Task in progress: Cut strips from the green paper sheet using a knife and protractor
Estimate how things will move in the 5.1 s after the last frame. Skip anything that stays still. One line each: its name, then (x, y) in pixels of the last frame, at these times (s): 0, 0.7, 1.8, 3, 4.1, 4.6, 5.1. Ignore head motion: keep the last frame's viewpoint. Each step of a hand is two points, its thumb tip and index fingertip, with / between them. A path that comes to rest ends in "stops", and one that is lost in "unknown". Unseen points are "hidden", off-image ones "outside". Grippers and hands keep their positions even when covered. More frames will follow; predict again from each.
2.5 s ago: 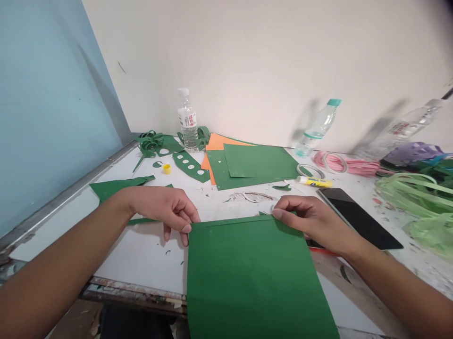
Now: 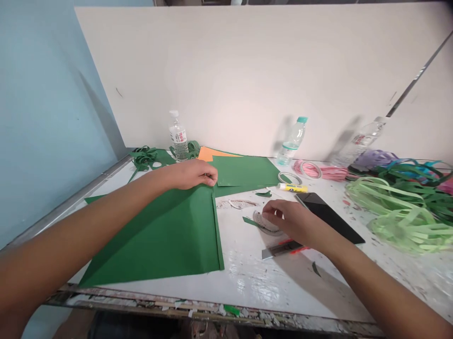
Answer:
large green paper sheet: (166, 234) (173, 252) (173, 251) (182, 211) (181, 192) (181, 192) (186, 184)
clear plastic protractor: (265, 221) (255, 215) (252, 214) (249, 219) (230, 176) (229, 170) (231, 166)
left hand: (212, 184)/(208, 189) (221, 256)/(232, 244) (215, 245)/(230, 243) (225, 173)/(223, 173) (225, 199)/(227, 187) (225, 197)/(226, 185) (217, 176)/(220, 168)
right hand: (262, 212)/(265, 220) (262, 219)/(258, 214) (248, 214)/(251, 219) (247, 220)/(249, 225) (226, 176)/(228, 177) (226, 170)/(226, 167) (230, 165)/(229, 167)

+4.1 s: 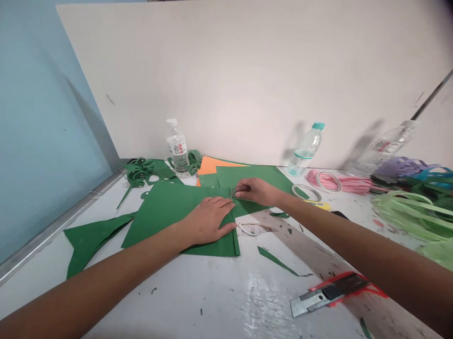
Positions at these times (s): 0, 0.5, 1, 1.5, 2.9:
large green paper sheet: (183, 217) (182, 217) (188, 204) stops
clear plastic protractor: (239, 193) (237, 184) (240, 181) (238, 186) (253, 205)
left hand: (236, 225)/(237, 207) (236, 223)/(236, 204) (224, 194)/(227, 183) (221, 189)/(228, 182) (232, 195)/(225, 180)
right hand: (235, 193)/(237, 194) (234, 184)/(233, 180) (238, 179)/(237, 182) (232, 186)/(231, 186) (257, 204)/(250, 210)

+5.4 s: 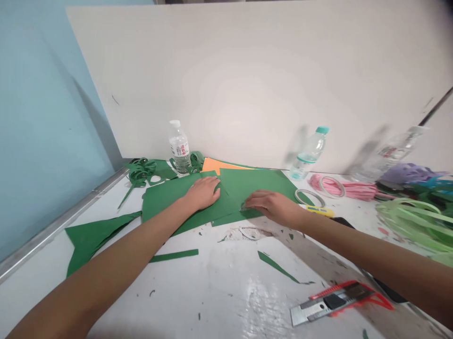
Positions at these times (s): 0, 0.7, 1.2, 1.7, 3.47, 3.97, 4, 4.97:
clear plastic protractor: (248, 206) (255, 193) (243, 187) (234, 174) (235, 181) (244, 195) (245, 194) (255, 191)
right hand: (252, 204)/(244, 211) (260, 190)/(250, 191) (239, 187)/(236, 183) (229, 174)/(228, 169) (230, 183)/(227, 178) (243, 195)/(237, 198) (244, 195)/(238, 198) (254, 189)/(249, 194)

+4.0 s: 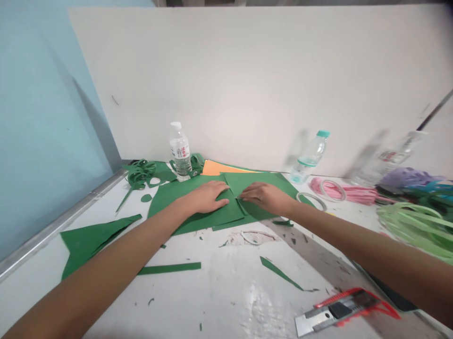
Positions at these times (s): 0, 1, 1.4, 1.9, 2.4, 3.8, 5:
clear plastic protractor: (246, 198) (256, 194) (247, 197) (252, 194) (247, 197) (250, 198) (251, 204)
left hand: (229, 201)/(230, 191) (230, 205)/(239, 201) (231, 205)/(238, 196) (231, 205)/(239, 201) (231, 205)/(239, 198) stops
right hand: (245, 198)/(239, 202) (255, 192)/(250, 197) (246, 196)/(239, 199) (254, 192)/(247, 197) (248, 195)/(241, 199) (252, 195)/(243, 200) (255, 203)/(244, 206)

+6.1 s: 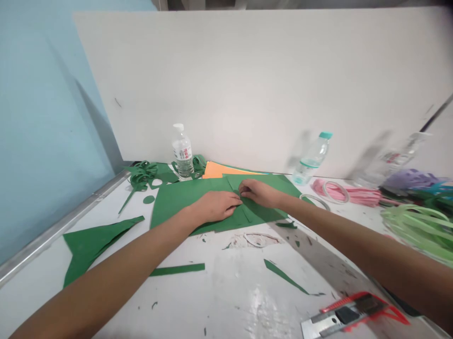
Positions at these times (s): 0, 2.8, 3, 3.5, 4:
clear plastic protractor: (246, 192) hidden (242, 193) (253, 212) (266, 212)
left hand: (233, 208)/(243, 207) (236, 209)/(233, 184) (237, 209)/(233, 185) (227, 201)/(230, 189) (227, 200)/(229, 189)

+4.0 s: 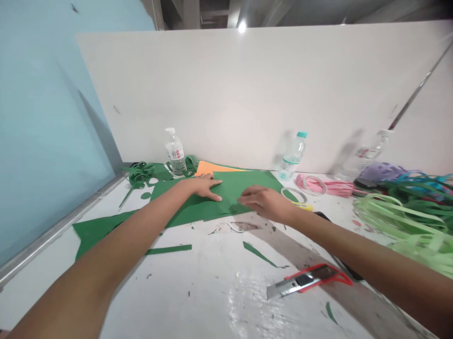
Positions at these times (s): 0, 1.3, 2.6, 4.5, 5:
large green paper sheet: (189, 201) (190, 199) (193, 204) outside outside
clear plastic protractor: (245, 202) (275, 205) (282, 219) hidden hidden
left hand: (215, 194)/(218, 185) (229, 198)/(231, 192) (237, 192)/(238, 191) (279, 250)/(267, 262) (251, 250)/(251, 246)
right hand: (243, 203)/(235, 207) (272, 203)/(267, 208) (279, 215)/(274, 220) unknown

